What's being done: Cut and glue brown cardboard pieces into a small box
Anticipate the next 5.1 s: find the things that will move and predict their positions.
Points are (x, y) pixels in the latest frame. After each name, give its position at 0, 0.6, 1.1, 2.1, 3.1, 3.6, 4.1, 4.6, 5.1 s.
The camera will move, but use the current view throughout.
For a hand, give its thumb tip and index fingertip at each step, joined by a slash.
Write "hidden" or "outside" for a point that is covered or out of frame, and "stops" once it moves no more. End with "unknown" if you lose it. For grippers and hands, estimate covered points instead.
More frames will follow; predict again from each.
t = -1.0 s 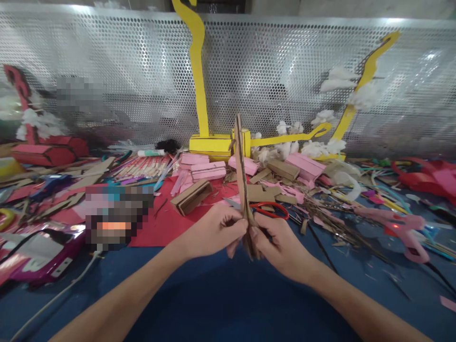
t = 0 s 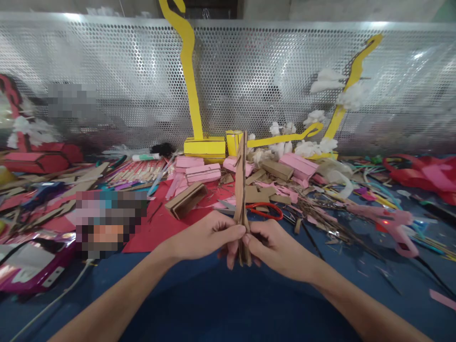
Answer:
notched brown cardboard piece: (241, 198) (236, 213) (239, 232) (225, 212) (230, 230) (229, 227) (222, 225) (222, 215) (222, 221)
thin brown paper strip: hidden hidden (269, 266) (238, 235) (229, 211) (240, 188) (284, 141) (254, 171) hidden
left hand: (248, 230)/(233, 258) (247, 229)/(228, 260) (246, 233)/(216, 275) (231, 232)/(224, 251) (228, 242)/(230, 256) (221, 235)/(219, 254) (214, 236)/(210, 260) (215, 230)/(219, 234) (215, 238)/(226, 233)
right hand: (238, 239)/(237, 259) (250, 233)/(237, 256) (256, 239)/(251, 263) (233, 246)/(232, 237) (227, 206)/(240, 216) (242, 180)/(258, 193) (288, 129)/(298, 149) (250, 169)/(255, 175) (226, 177)/(227, 165)

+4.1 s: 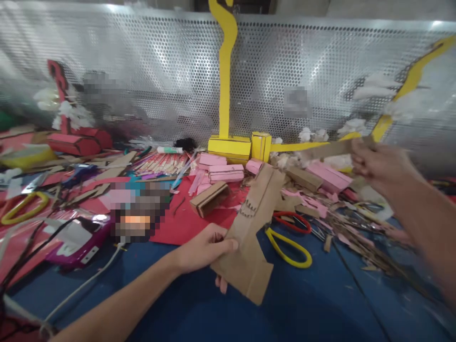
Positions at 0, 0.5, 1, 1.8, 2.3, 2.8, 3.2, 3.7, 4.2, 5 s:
notched brown cardboard piece: (251, 228) (251, 217) (251, 224) (243, 240) (267, 239) (268, 242) (262, 255) (249, 265) (246, 272) (254, 274)
thin brown paper strip: (331, 149) (295, 177) hidden hidden hidden hidden hidden hidden hidden hidden
left hand: (244, 238)/(237, 261) (243, 232)/(244, 236) (246, 240)/(252, 236) (268, 210)/(265, 191) (293, 244)/(281, 202) (286, 241)/(281, 204) (273, 227)/(279, 224) (265, 215)/(269, 220) (266, 215)/(271, 219) (277, 223)/(275, 220)
right hand: (342, 136)/(345, 159) (294, 174)/(294, 181) (260, 179)/(260, 166) (283, 204)/(276, 188) (297, 198)/(287, 199) (281, 207)/(281, 207) (276, 219)/(270, 196) (265, 232)/(263, 216) (263, 238)/(260, 216) (268, 233)/(265, 226)

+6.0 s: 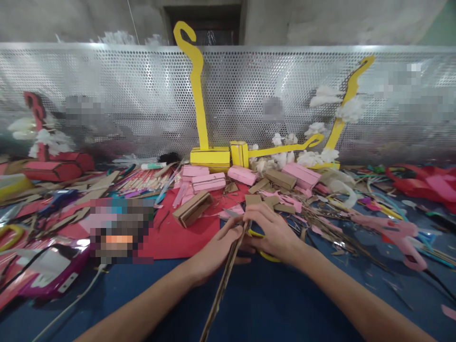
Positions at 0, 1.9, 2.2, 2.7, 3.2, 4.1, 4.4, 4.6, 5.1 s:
notched brown cardboard piece: (225, 274) (237, 264) (236, 262) (239, 265) (241, 267) (251, 267) (257, 268) (258, 269) (268, 265)
utility knife: hidden hidden (250, 193) (222, 180) (227, 190) (222, 198) (222, 197) (222, 199) (231, 204)
left hand: (244, 225)/(249, 220) (224, 207)/(225, 203) (224, 208)/(226, 203) (228, 208)/(224, 202) (220, 214)/(227, 208) (221, 213)/(224, 216) (220, 214)/(225, 214) (223, 217)/(225, 216) (217, 225)/(216, 224)

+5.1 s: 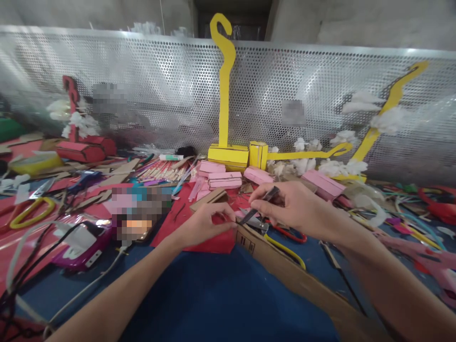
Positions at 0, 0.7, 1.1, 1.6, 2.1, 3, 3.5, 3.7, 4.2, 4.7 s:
notched brown cardboard piece: (291, 274) (269, 240) (261, 240) (270, 241) (277, 244) (268, 245) (265, 245) (283, 233) (299, 245) (253, 220)
utility knife: (259, 205) (253, 211) (244, 207) (255, 212) (262, 208) (263, 202) (273, 213) (361, 196) hidden hidden
left hand: (237, 224)/(235, 223) (233, 228)/(233, 229) (232, 228)/(233, 229) (235, 229)/(236, 230) (234, 228)/(235, 228) (235, 228)/(237, 229) (235, 228)/(236, 228) (229, 220)/(230, 222) (225, 218)/(228, 218) (229, 219)/(229, 215)
right hand: (251, 202)/(253, 206) (245, 209)/(255, 223) (234, 212)/(250, 229) (246, 212)/(258, 229) (254, 201)/(259, 219) (255, 190)/(264, 217) (262, 200)/(267, 227) (360, 176)/(336, 216) (297, 201)/(297, 196) (233, 223)/(241, 217)

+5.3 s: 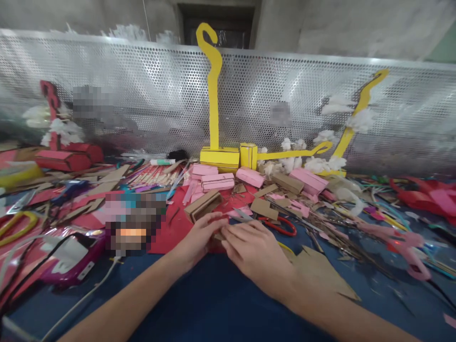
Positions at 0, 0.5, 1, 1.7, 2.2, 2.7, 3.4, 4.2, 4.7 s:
notched brown cardboard piece: (299, 261) (253, 215) (250, 220) (251, 219) (253, 220) (247, 217) (247, 217) (248, 219) (251, 223)
printed brown paper strip: hidden hidden hidden hidden hidden hidden hidden (262, 215) (288, 211)
left hand: (228, 221)/(225, 219) (231, 223)/(235, 224) (240, 235)/(244, 228) (241, 236)/(246, 232) (242, 236)/(244, 232) (244, 236)/(243, 231) (246, 237)/(243, 229) (248, 240)/(244, 236) (247, 242)/(243, 237)
right hand: (225, 243)/(220, 236) (235, 260)/(233, 236) (240, 261)/(240, 238) (250, 251)/(243, 239) (255, 237)/(251, 238) (253, 240)/(247, 225) (260, 232)/(250, 218) (264, 228)/(252, 214) (275, 214)/(270, 214)

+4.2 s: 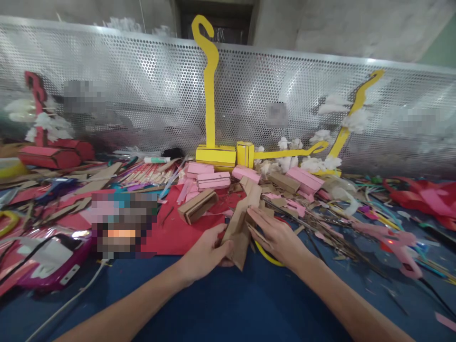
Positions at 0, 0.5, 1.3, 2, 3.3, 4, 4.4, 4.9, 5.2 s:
notched brown cardboard piece: (243, 219) (246, 223) (252, 218) (249, 213) (238, 196) (244, 198) (245, 197) (259, 189) (263, 181)
small open brown cardboard box: (197, 206) (197, 206) (197, 206) (197, 206) (197, 206) (197, 206) (197, 206) (205, 201) (223, 209)
printed brown paper strip: (258, 215) (284, 211) (315, 198) (351, 183) (181, 188) stops
left hand: (243, 240)/(239, 236) (241, 243)/(239, 237) (242, 243)/(239, 239) (240, 239)/(236, 242) (239, 235)/(235, 216) (242, 238)/(243, 227) (229, 220)/(233, 218) (202, 199)/(201, 193) (220, 212)/(218, 205)
right hand: (260, 228)/(247, 213) (271, 214)/(266, 214) unknown

